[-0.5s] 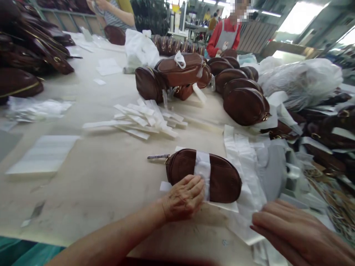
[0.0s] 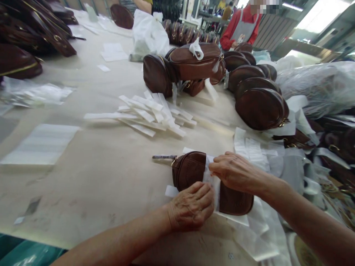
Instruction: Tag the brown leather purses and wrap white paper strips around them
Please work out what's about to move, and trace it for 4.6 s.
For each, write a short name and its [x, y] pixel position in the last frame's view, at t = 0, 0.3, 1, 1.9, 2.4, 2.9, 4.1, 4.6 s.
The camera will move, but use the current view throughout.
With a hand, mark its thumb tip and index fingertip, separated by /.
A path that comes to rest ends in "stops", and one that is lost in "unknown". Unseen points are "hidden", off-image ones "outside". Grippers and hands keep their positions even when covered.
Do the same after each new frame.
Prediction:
brown leather purse: [212, 183] [213, 183] [214, 181] hidden hidden [220, 186] stops
white paper strip: [211, 179] [211, 174] [210, 170] hidden hidden [214, 179] [212, 183] [212, 183]
hang tag with string: hidden hidden hidden hidden outside outside [317, 251] [274, 256]
right hand: [215, 172]/[216, 179] [219, 159]/[221, 154] [222, 206]/[208, 193] outside outside outside outside/[324, 251] outside/[304, 235]

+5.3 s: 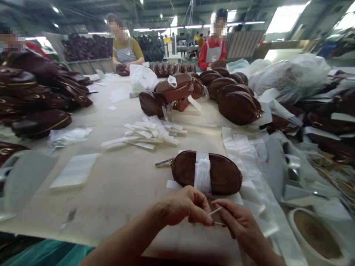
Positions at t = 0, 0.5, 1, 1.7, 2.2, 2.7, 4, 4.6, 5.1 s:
brown leather purse: [207, 173] [207, 173] [208, 176] [205, 175] [202, 175] stops
hang tag with string: [217, 214] [200, 196] [184, 180] [181, 165] [188, 165] [187, 165] hidden hidden [173, 166]
left hand: [215, 225]/[206, 217] [179, 192]/[178, 194] [169, 166]/[176, 160] [169, 163]/[173, 157] [168, 167]/[171, 162] [168, 165]/[170, 162] [155, 166]/[159, 163] [164, 163]/[162, 165] [157, 158]/[158, 160]
right hand: [216, 207]/[209, 206] [181, 192]/[181, 196] [168, 158]/[173, 163] [162, 149]/[169, 154] [167, 152]/[174, 158] [165, 156]/[172, 161] [167, 160]/[167, 164] [168, 159]/[169, 162] [162, 161]/[166, 162]

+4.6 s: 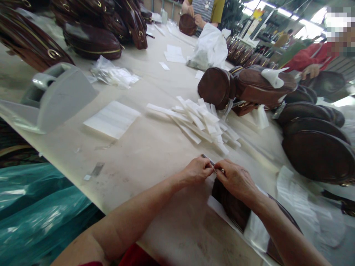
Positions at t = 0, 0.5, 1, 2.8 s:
hang tag with string: hidden [237, 193] [217, 173] [213, 162]
left hand: [212, 172]/[211, 173] [217, 167]/[214, 167] [216, 157]/[213, 160] [215, 161]/[208, 151]
right hand: [218, 169]/[214, 171] [217, 172]/[218, 173] [225, 170]/[223, 168] [228, 161]/[226, 159]

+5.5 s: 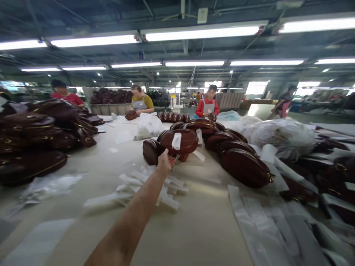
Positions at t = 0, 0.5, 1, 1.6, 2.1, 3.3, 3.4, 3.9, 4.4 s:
brown leather purse: [179, 142] [190, 163] [211, 204] outside outside outside outside outside outside

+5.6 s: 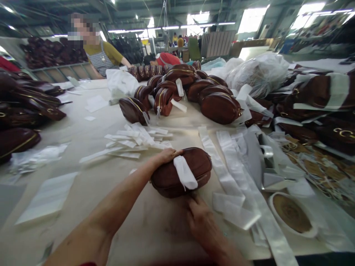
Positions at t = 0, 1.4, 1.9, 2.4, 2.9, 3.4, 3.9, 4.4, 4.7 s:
brown leather purse: [181, 172] [183, 178] [181, 177] [180, 175] [178, 174] [179, 174] [181, 177] [183, 181] [183, 181]
long white paper strip: [191, 197] hidden hidden hidden hidden [172, 146] [172, 146] [174, 144] [168, 144]
short white paper strip: hidden hidden hidden [148, 142] [172, 143] [176, 151] hidden hidden hidden

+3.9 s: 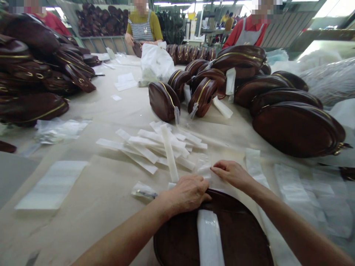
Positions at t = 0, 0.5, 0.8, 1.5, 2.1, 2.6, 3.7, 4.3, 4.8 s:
brown leather purse: [212, 233] [214, 241] [213, 240] [212, 242] [207, 235] [211, 251] [211, 255] [215, 263] [211, 253]
long white paper strip: [203, 168] [205, 163] [199, 165] [205, 190] [204, 243] outside [210, 254] [214, 257] [212, 247]
left hand: [210, 200]/[204, 195] [210, 201]/[204, 195] [210, 200]/[203, 195] [197, 197]/[199, 183] [193, 195]/[202, 189] [191, 198]/[203, 192] outside/[214, 260] outside/[216, 263] outside/[214, 256]
right hand: [210, 172]/[212, 175] [204, 167]/[207, 160] [201, 165]/[202, 167] [205, 192]/[205, 183] [215, 244]/[201, 227] outside/[196, 264] outside outside outside

